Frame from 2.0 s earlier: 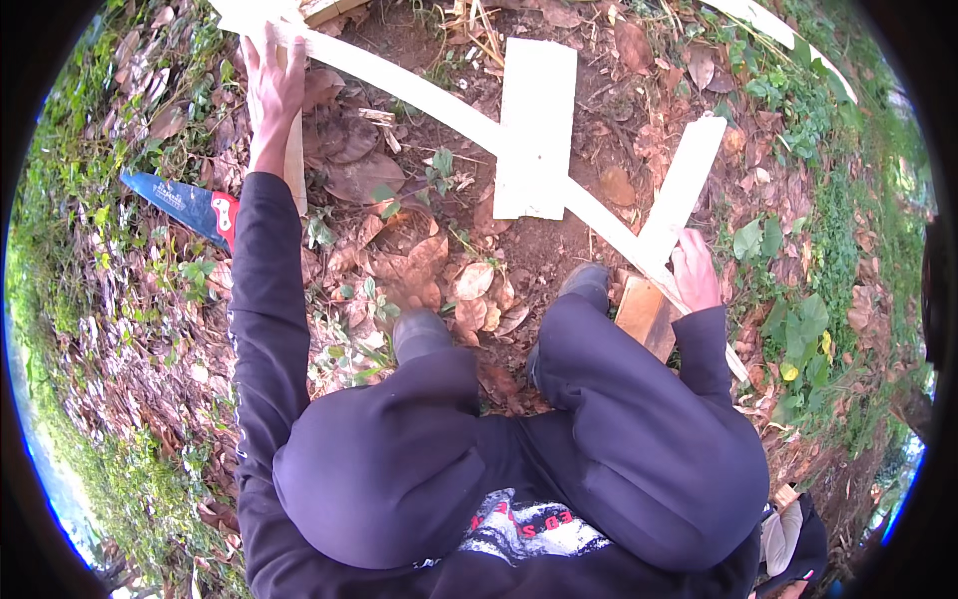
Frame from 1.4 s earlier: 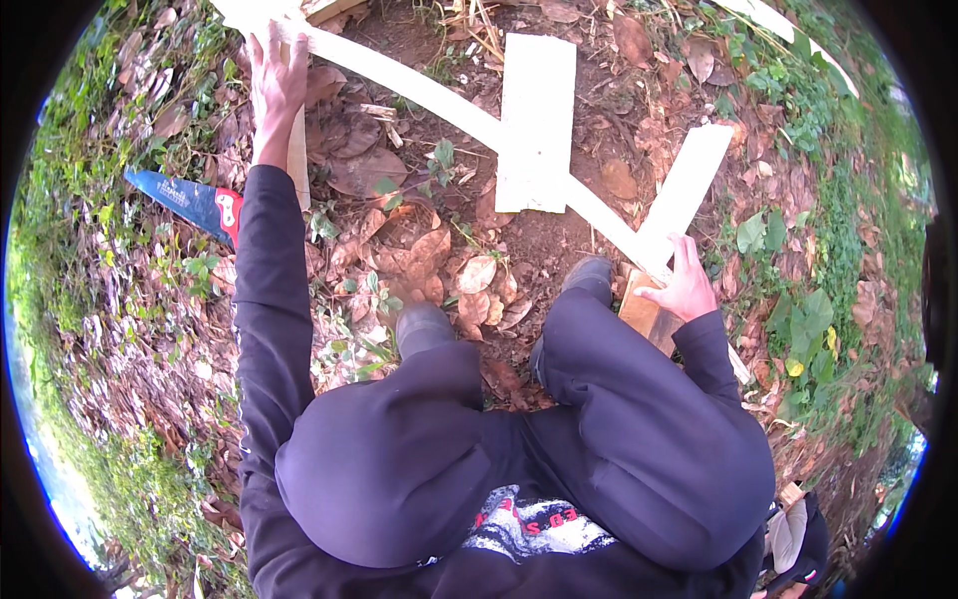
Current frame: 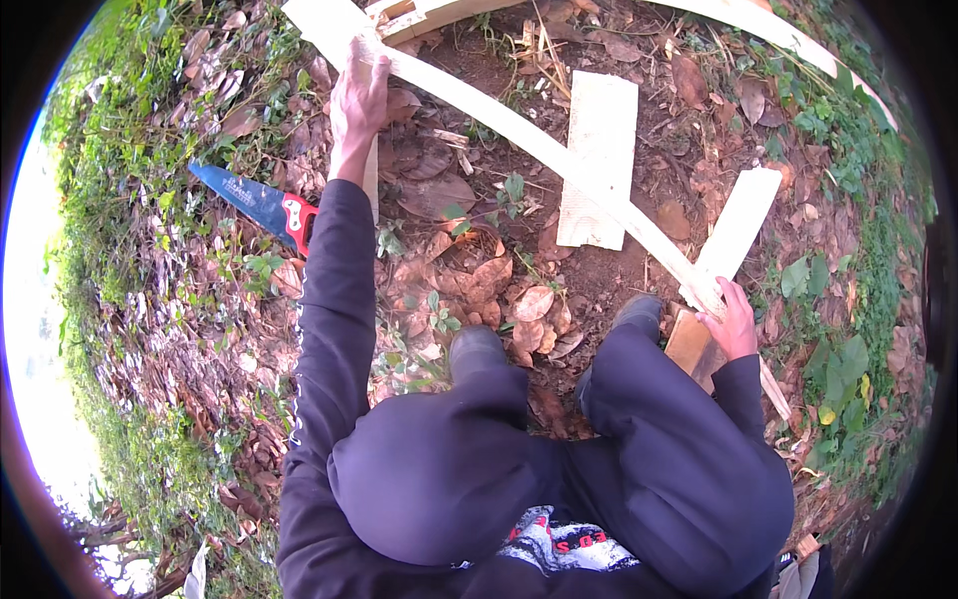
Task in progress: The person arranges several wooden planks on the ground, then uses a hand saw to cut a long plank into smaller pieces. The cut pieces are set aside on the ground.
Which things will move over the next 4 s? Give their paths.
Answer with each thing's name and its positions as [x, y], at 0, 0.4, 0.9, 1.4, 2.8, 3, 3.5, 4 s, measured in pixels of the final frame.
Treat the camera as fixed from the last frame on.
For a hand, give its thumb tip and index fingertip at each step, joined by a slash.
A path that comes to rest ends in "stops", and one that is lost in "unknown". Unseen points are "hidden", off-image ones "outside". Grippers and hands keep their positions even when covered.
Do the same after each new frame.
short wide pale plank: [599, 159] [599, 159] [606, 163] [598, 163] [578, 154] stops
right hand: [705, 316]/[721, 279] [706, 308]/[729, 274] [608, 250]/[631, 231] [590, 239]/[600, 221] [549, 239]/[573, 197] [547, 252]/[575, 205] [546, 261]/[571, 216] [542, 257]/[551, 236]

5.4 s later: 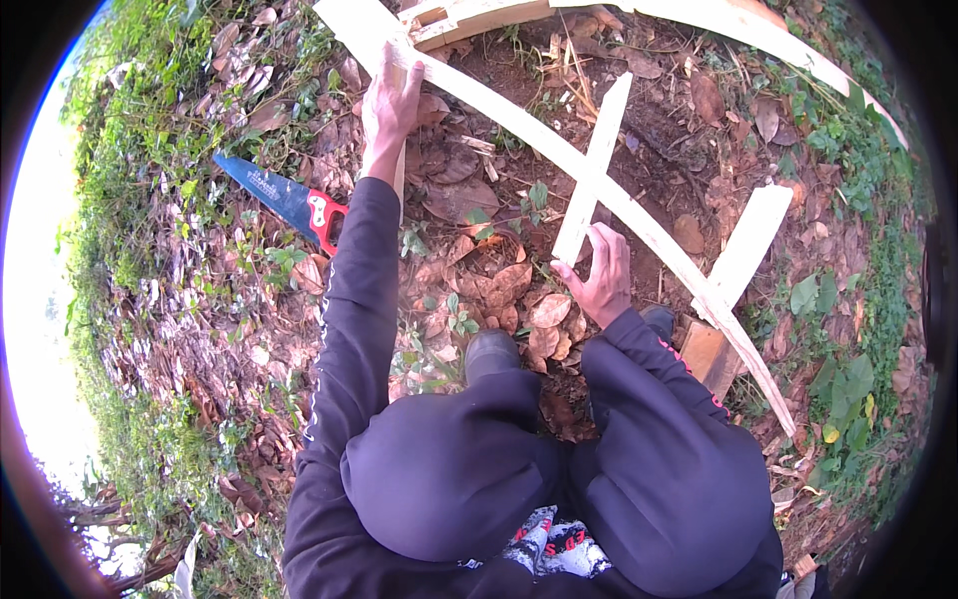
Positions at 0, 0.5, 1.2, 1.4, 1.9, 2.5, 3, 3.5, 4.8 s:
long narrow wooden strip: [593, 178] [591, 179] [590, 183] [592, 183] [590, 182] [599, 186] [604, 189] [612, 189] [596, 184]
right hand: [557, 265]/[587, 228] [560, 269]/[591, 238] [567, 273]/[587, 237] [565, 272]/[582, 233] [567, 271]/[581, 233] [573, 271]/[587, 232] [578, 273]/[590, 234] [581, 267]/[592, 229] [571, 269]/[586, 232]

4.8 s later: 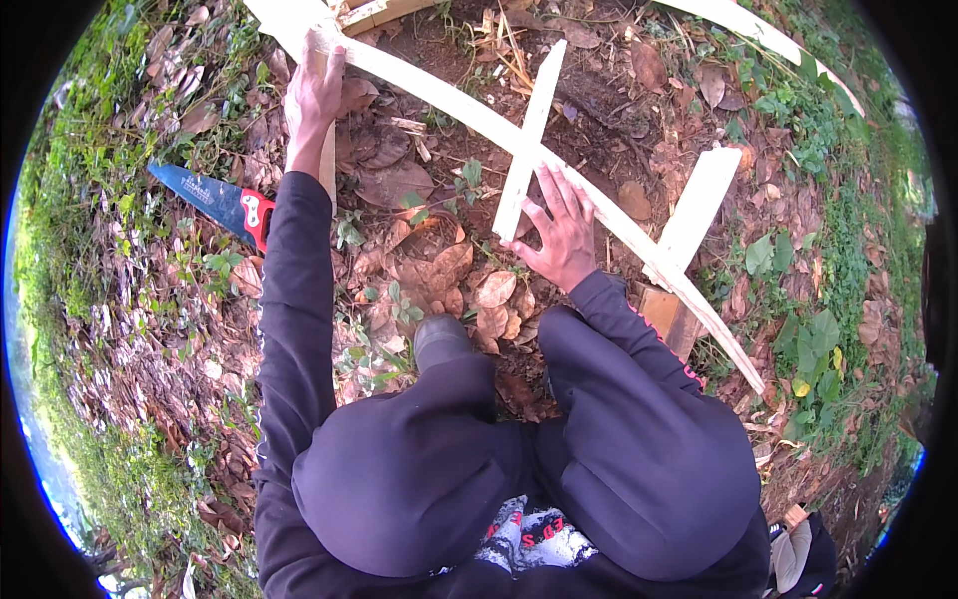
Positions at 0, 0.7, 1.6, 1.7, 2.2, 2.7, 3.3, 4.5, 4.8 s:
long narrow wooden strip: [531, 151] [538, 151] [535, 152] [532, 152] [506, 151] [511, 149] [531, 152] [527, 157] [519, 155]
left hand: [342, 46]/[306, 32] [345, 47]/[310, 32] [341, 49]/[307, 34] [341, 48]/[305, 32] [301, 58]/[255, 48] [303, 148]/[295, 147] [317, 149]/[310, 151] [313, 153]/[307, 155] [308, 156]/[301, 159]

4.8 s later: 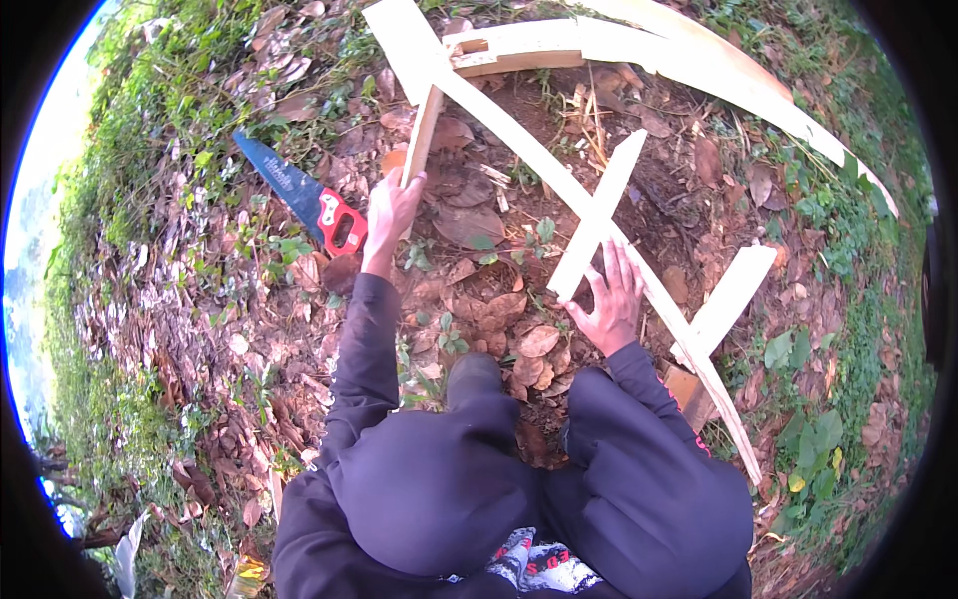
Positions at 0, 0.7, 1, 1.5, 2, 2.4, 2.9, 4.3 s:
long narrow wooden strip: [596, 217] [588, 214] [586, 209] [581, 196] [573, 182] [568, 184] [564, 187] [563, 208]
short wide pale plank: [599, 213] [592, 211] [590, 206] [591, 193] [584, 180] [581, 184] [579, 190] [581, 220]
short pale wooden board: [407, 46] [407, 46] [407, 46] [407, 46] [399, 35] [393, 38] [398, 30] [353, 114]
left hand: [421, 173]/[408, 173] [414, 171]/[403, 174] [378, 136]/[384, 152] [400, 79]/[392, 94] [412, 75]/[392, 81] [407, 72]/[399, 89] [398, 62]/[385, 67] [308, 177]/[305, 164]
right hand: [570, 302]/[584, 266] [566, 302]/[578, 263] [564, 300]/[577, 260] [563, 288]/[579, 250] [554, 275]/[570, 238] [551, 282]/[570, 244] [549, 288]/[566, 249] [552, 314]/[574, 281]

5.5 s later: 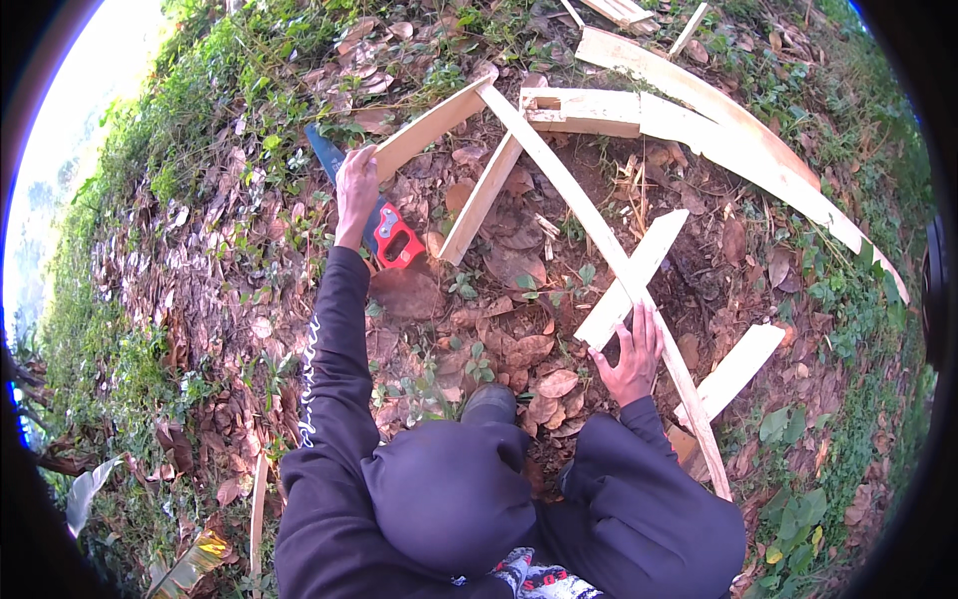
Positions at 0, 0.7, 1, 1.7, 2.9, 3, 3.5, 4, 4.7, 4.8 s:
short pale wooden board: [427, 127] [426, 128] [420, 121] [443, 149] stops
left hand: [371, 159]/[374, 148] [370, 156]/[372, 145] [360, 141]/[362, 129] [405, 183]/[402, 174] [423, 198]/[415, 194] stops

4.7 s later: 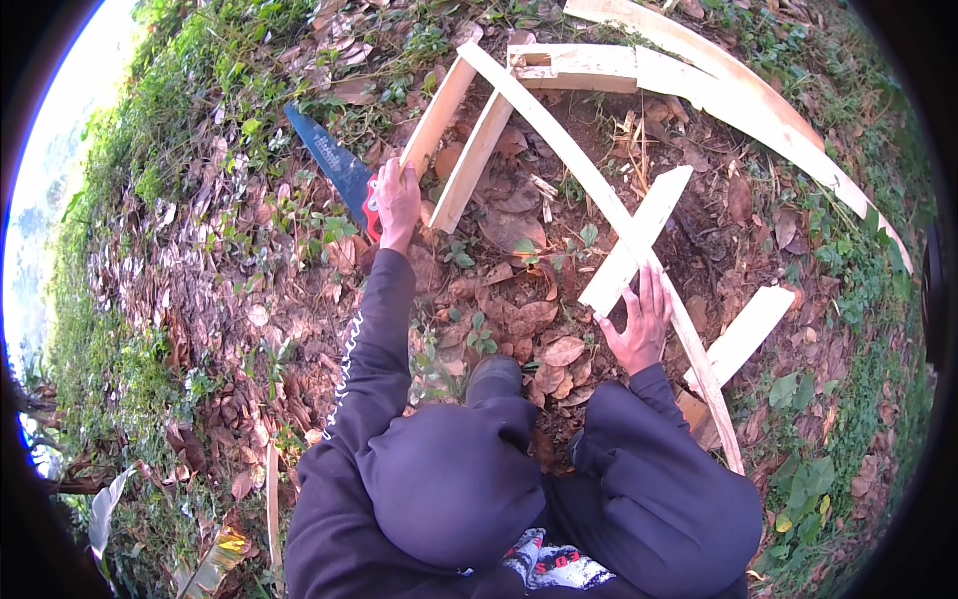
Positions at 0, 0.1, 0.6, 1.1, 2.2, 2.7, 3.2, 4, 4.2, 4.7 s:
long narrow wooden strip: [624, 226] [624, 227] [625, 227] [626, 227] [634, 225] [632, 228] [635, 230] [649, 243] [654, 246] [660, 246]
short wide pale plank: [636, 240] [636, 240] [637, 240] [638, 239] [647, 236] [646, 239] [647, 235] [655, 238] [666, 241] [668, 239]
short pale wooden board: [436, 115] [436, 116] [436, 114] [454, 126] stops
left hand: [410, 164]/[402, 162] [410, 164]/[402, 162] [411, 163]/[401, 159] [465, 184]/[442, 162] [448, 186]/[440, 178] [457, 192]/[439, 170] [579, 292]/[580, 268] [609, 305]/[619, 260] [633, 309]/[658, 252] [640, 308]/[665, 248]

